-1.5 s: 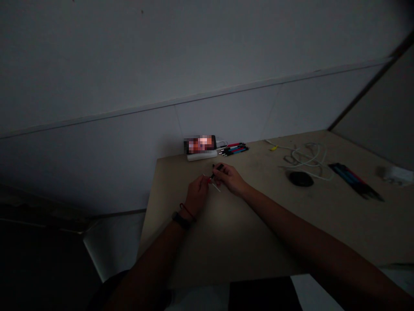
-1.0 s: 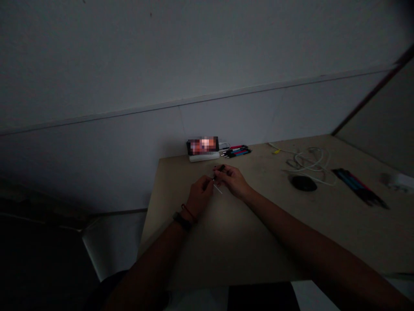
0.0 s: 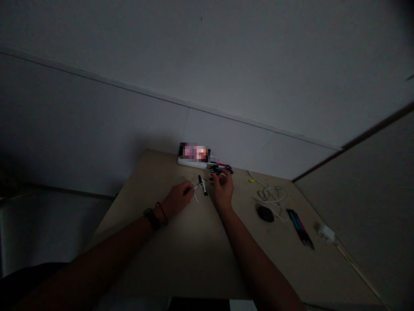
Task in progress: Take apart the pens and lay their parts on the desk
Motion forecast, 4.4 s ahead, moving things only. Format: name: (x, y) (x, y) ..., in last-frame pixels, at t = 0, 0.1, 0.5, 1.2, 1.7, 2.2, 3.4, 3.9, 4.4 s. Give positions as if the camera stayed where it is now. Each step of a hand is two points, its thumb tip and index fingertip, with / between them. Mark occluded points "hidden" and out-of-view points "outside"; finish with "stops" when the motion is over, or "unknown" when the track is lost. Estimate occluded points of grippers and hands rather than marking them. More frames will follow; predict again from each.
right hand: (215, 175)/(218, 171) (213, 175)/(215, 175) (207, 178)/(208, 177) (205, 180)/(207, 181) (204, 181)/(206, 181) (204, 181)/(206, 181) (200, 184)/(195, 180) (204, 181)/(199, 178) (204, 182)/(202, 183)

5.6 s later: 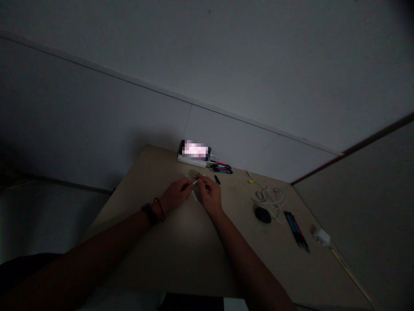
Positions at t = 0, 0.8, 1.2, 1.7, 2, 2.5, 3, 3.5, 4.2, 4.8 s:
red pen barrel: (192, 184) (186, 187) (183, 177) (185, 177) (187, 177) (194, 182) (195, 186) stops
white pen refill: hidden hidden (186, 187) (191, 182) (194, 180) (199, 194) (199, 194) (199, 194) (199, 194) hidden
left hand: (195, 186)/(190, 194) (192, 177)/(190, 182) (184, 168)/(183, 175) (185, 169)/(182, 173) (187, 171)/(184, 174) (197, 186)/(193, 185) (199, 193)/(200, 191) (198, 193)/(199, 192) (199, 194)/(199, 195) (199, 196)/(198, 196)
right hand: (199, 180)/(194, 178) (201, 180)/(199, 183) (195, 183)/(192, 190) (192, 185)/(191, 185) (196, 182)/(196, 182) (205, 176)/(207, 174) (205, 176)/(209, 173) (206, 176)/(210, 175) (205, 176)/(208, 176) (204, 176)/(206, 176)

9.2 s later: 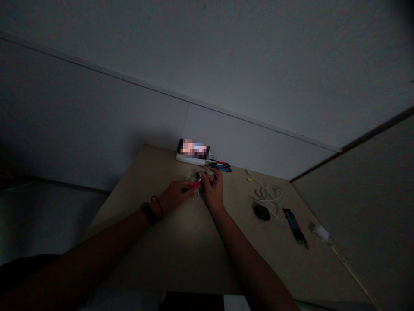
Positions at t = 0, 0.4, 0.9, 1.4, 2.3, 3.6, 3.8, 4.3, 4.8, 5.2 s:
red pen barrel: (195, 186) (199, 182) (196, 184) (195, 184) (192, 176) (190, 180) stops
left hand: (197, 192)/(198, 193) (195, 187)/(193, 196) (191, 180)/(192, 185) (189, 181)/(194, 177) (183, 185)/(192, 182) (161, 215)/(166, 216) (158, 225)/(163, 225) (157, 231)/(165, 229) (185, 203)/(187, 194) (187, 180)/(187, 174)
right hand: (203, 175)/(208, 171) (209, 173)/(211, 172) (202, 177)/(204, 171) (200, 178)/(200, 173) (198, 178)/(199, 178) (200, 229)/(201, 221) (201, 239)/(203, 231) (198, 232)/(210, 217) (221, 185)/(220, 183) (220, 172)/(219, 167)

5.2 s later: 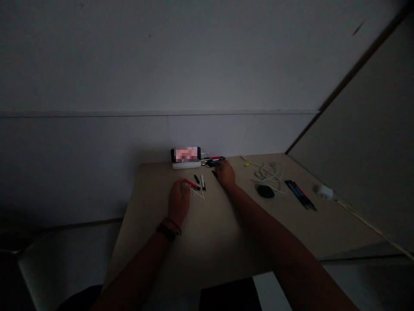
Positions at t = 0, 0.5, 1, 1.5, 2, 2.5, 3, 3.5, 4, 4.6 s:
blue and black pen: hidden (215, 163) (227, 170) (198, 186) (197, 188) stops
left hand: (188, 186)/(187, 181) (186, 186)/(188, 185) (186, 186)/(191, 187) (191, 185)/(193, 185) (190, 185)/(192, 189) (187, 182)/(189, 187) stops
right hand: (218, 168)/(215, 164) (215, 167)/(214, 165) (226, 171)/(225, 170) (199, 189)/(197, 188) (197, 191)/(197, 191) (198, 189)/(197, 192) (198, 187)/(198, 191) (198, 187)/(198, 192) stops

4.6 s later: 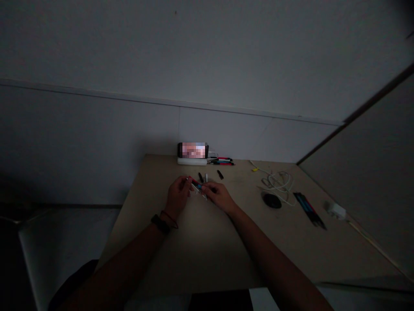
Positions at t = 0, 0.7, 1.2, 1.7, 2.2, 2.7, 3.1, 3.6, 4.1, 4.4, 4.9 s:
blue and black pen: (199, 187) (199, 186) (199, 187) (199, 187) (199, 186) (199, 187) (199, 187) (199, 186) (199, 186) (198, 186) (192, 181)
left hand: (192, 178)/(192, 183) (193, 179)/(192, 184) (192, 178)/(192, 184) (193, 179)/(192, 183) (192, 179)/(192, 184) (192, 179)/(192, 184) (192, 179)/(192, 184) (191, 178)/(191, 183) (190, 177)/(190, 182) (189, 177)/(189, 181) (178, 172)/(179, 177)

